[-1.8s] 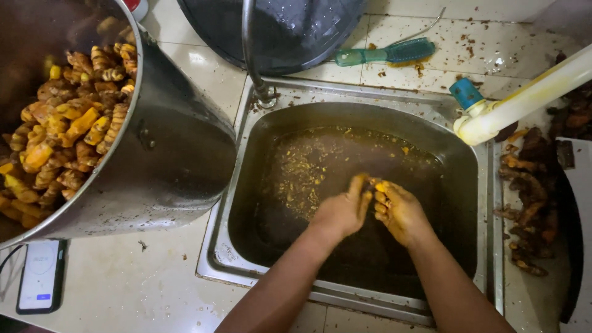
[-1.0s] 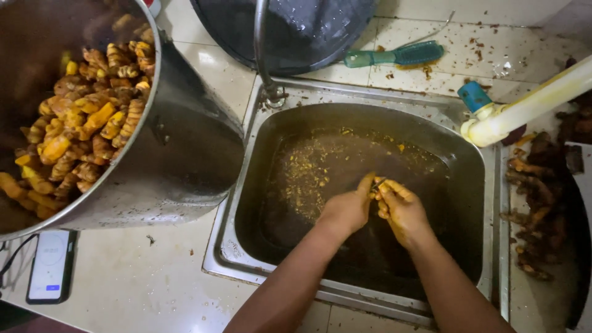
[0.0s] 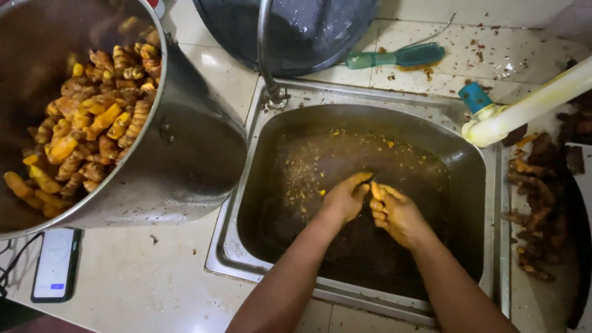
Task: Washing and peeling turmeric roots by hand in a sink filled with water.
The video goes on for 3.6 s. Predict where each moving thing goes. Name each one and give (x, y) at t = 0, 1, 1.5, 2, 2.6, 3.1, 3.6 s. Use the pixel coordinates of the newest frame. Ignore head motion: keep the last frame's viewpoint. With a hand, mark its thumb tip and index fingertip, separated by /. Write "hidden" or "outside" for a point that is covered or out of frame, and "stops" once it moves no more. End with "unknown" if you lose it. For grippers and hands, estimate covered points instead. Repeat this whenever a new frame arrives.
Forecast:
small knife: (368, 180) (362, 175) hidden hidden hidden (391, 214) (388, 210)
left hand: (368, 186)/(372, 175) (373, 189)/(371, 186) (93, 141)/(43, 98) (302, 199)/(320, 166) (398, 227)/(377, 207) (397, 228)/(385, 216) (388, 222)/(378, 217)
right hand: (379, 191)/(372, 188) (370, 200)/(380, 189) (400, 225)/(398, 204) (411, 236)/(404, 215) (405, 213)/(395, 204) (400, 218)/(394, 210) (400, 218)/(397, 206)

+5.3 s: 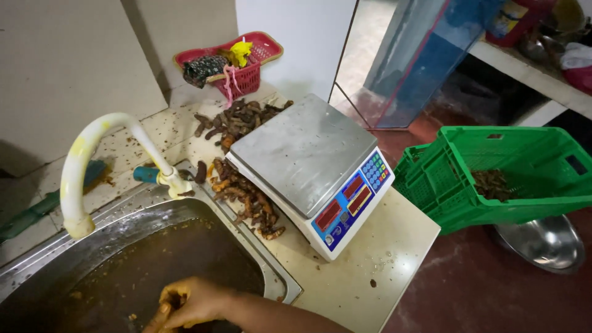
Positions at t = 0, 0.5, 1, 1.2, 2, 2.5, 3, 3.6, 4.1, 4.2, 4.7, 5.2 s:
small knife: hidden hidden (133, 331) outside (146, 328) (147, 324) (148, 317) (135, 316) (133, 316) (131, 318) (134, 316) (141, 317)
right hand: (166, 324)/(162, 310) (163, 330)/(166, 317) outside/(153, 316) outside/(155, 319) (175, 332)/(164, 318) (174, 332)/(174, 319) outside/(177, 320) (168, 321)/(163, 309) (165, 321)/(165, 308) (171, 318)/(168, 308) (173, 316)/(173, 302) (179, 311)/(176, 303)

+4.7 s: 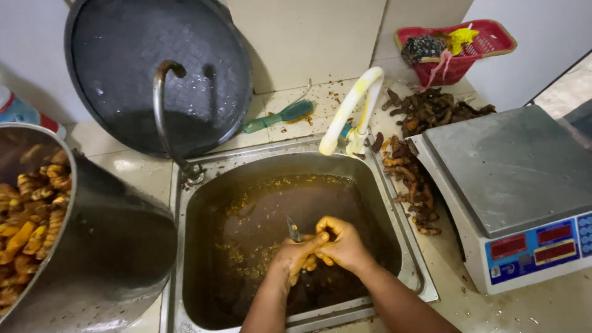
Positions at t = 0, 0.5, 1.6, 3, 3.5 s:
small knife: (293, 229) (294, 234) (299, 229) hidden (305, 232)
left hand: (327, 236)/(326, 246) (326, 235)/(324, 245) (330, 242)/(332, 239) (340, 236)/(343, 240) (333, 238)/(329, 240)
right hand: (314, 247)/(320, 237) (319, 246)/(322, 239) (323, 245)/(322, 232) (330, 238)/(331, 232) (327, 236)/(336, 232)

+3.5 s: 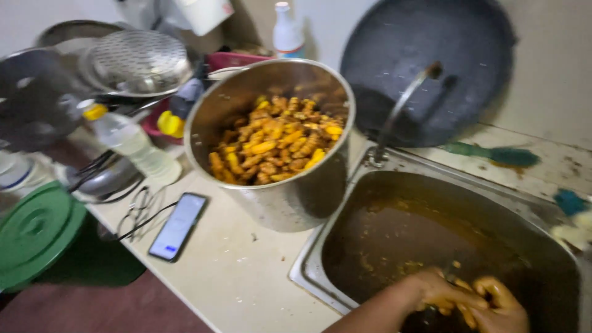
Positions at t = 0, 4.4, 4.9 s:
small knife: (450, 275) (471, 280) (466, 285)
left hand: (483, 304)/(472, 301) (483, 300)/(471, 303) (496, 317)/(475, 325)

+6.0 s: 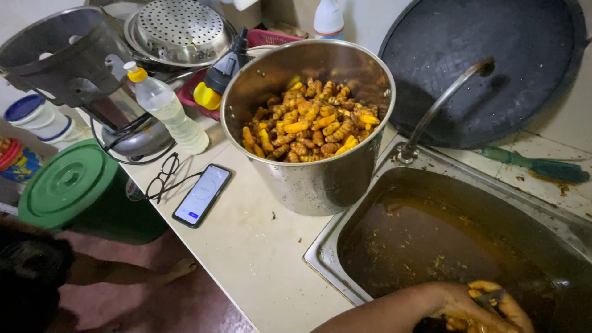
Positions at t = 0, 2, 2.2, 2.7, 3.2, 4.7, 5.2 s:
small knife: (487, 299) hidden hidden (464, 258) (470, 273) (476, 283) (465, 280)
left hand: (507, 328)/(484, 326) (307, 260)/(325, 276) (466, 247)/(442, 245) (464, 274)/(459, 266) (472, 284)/(470, 271) (469, 288)/(474, 280) (471, 290)/(477, 280)

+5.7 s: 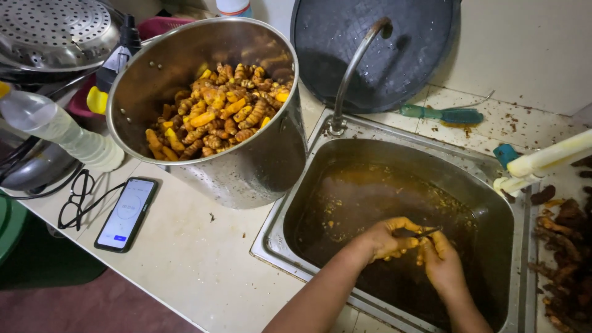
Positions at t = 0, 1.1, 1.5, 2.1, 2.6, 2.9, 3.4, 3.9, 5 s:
small knife: (418, 234) (417, 235) (402, 230) (401, 222) (413, 231) (407, 227) (409, 225) (406, 223) hidden
small knobby turmeric root: (423, 240) (422, 244) (408, 243) (431, 229) (420, 233) stops
left hand: (417, 240)/(419, 232) (412, 243)/(417, 238) (411, 236)/(411, 231) (405, 229)/(407, 222) (410, 241)/(419, 223) (409, 235)/(417, 222) (409, 231)/(418, 223) (408, 225)/(412, 224) (429, 247)/(400, 224)
right hand: (425, 241)/(419, 233) (422, 245)/(420, 238) (412, 246)/(412, 239) (432, 235)/(432, 228) (427, 237)/(429, 232) (423, 242)/(425, 229) (425, 241)/(424, 228) (424, 241)/(421, 229) (427, 240)/(420, 231)

